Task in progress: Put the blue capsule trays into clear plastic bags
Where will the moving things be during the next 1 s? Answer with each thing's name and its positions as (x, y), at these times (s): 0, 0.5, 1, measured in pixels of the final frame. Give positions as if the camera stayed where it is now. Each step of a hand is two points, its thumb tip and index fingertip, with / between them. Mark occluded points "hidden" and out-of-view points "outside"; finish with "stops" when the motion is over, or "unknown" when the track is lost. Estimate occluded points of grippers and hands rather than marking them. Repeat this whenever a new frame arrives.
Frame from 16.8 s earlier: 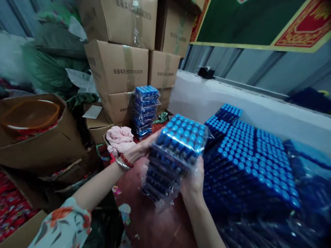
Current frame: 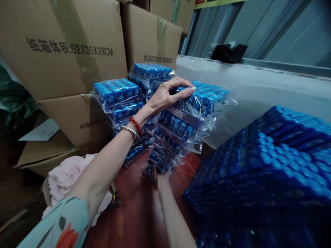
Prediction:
stack of bagged blue capsule trays: (182, 127) (175, 113) (171, 117)
left hand: (196, 91)/(195, 92) (185, 78)/(184, 81) (177, 74)/(175, 77)

